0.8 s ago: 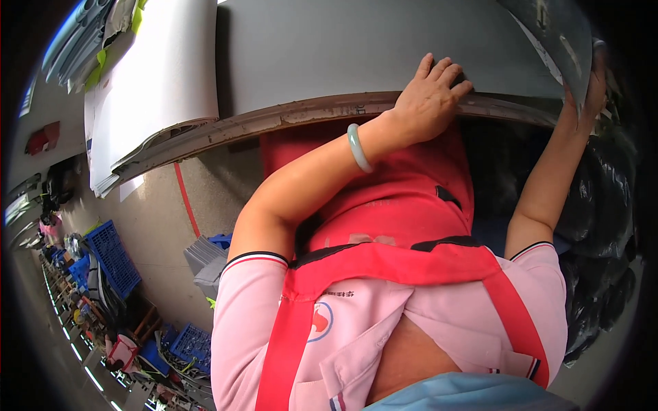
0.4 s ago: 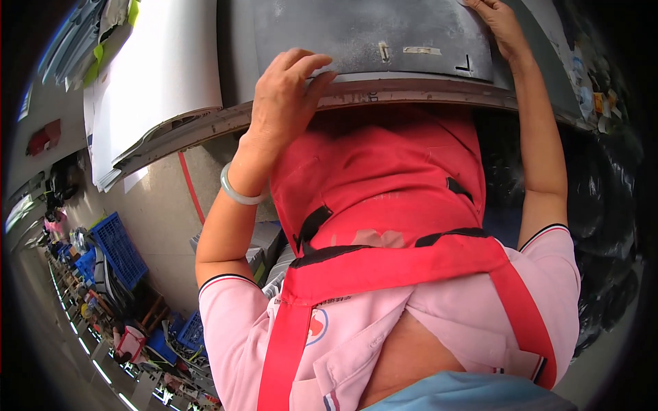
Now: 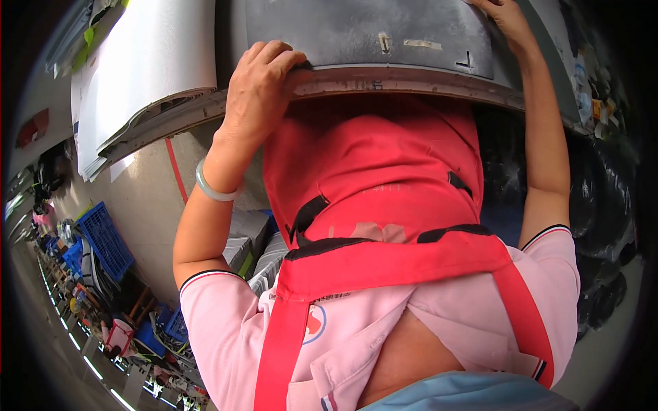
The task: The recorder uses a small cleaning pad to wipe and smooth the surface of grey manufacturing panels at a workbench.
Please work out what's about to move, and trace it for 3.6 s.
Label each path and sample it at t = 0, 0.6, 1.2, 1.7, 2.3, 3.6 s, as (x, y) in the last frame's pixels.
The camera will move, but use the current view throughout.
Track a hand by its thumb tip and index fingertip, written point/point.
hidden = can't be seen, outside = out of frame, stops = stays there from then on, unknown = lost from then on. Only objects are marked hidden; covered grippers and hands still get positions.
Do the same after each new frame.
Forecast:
small round white chalk pad: hidden hidden hidden hidden (474, 16) outside
left hand: (302, 74)/(299, 61) (302, 74)/(297, 66) (301, 73)/(295, 65) (310, 71)/(299, 65) (403, 36)/(405, 22) (403, 27)/(411, 9)
right hand: outside outside/(465, 1) outside/(462, 1) outside/(461, 1) (479, 20)/(475, 18) outside

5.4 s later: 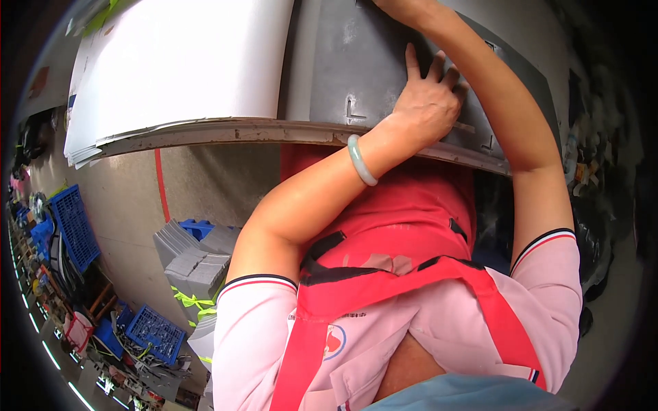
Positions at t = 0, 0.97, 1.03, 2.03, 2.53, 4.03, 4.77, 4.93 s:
dark grey template with L-shaped slots: (395, 68) (395, 68) (395, 68) (395, 68) (406, 60) (412, 56) (450, 42) (461, 55)
small round white chalk pad: hidden (360, 95) (361, 97) (436, 59) (517, 70) hidden (572, 99) (591, 134)
large grey sheet with white backing: (301, 67) (301, 67) (301, 67) (301, 67) (301, 67) (301, 67) (438, 101) (377, 97)
left hand: (456, 103)/(459, 85) (457, 99)/(461, 80) (460, 105)/(467, 83) (458, 92)/(460, 71) (450, 94)/(458, 76) (406, 125)/(418, 120) (537, 138)/(548, 133) (524, 73)/(528, 57)
right hand: outside (355, 81)/(362, 81) (355, 86)/(364, 86) (438, 63)/(432, 58) (522, 72)/(513, 67) (534, 71)/(519, 58) (576, 104)/(560, 77) (588, 139)/(580, 119)

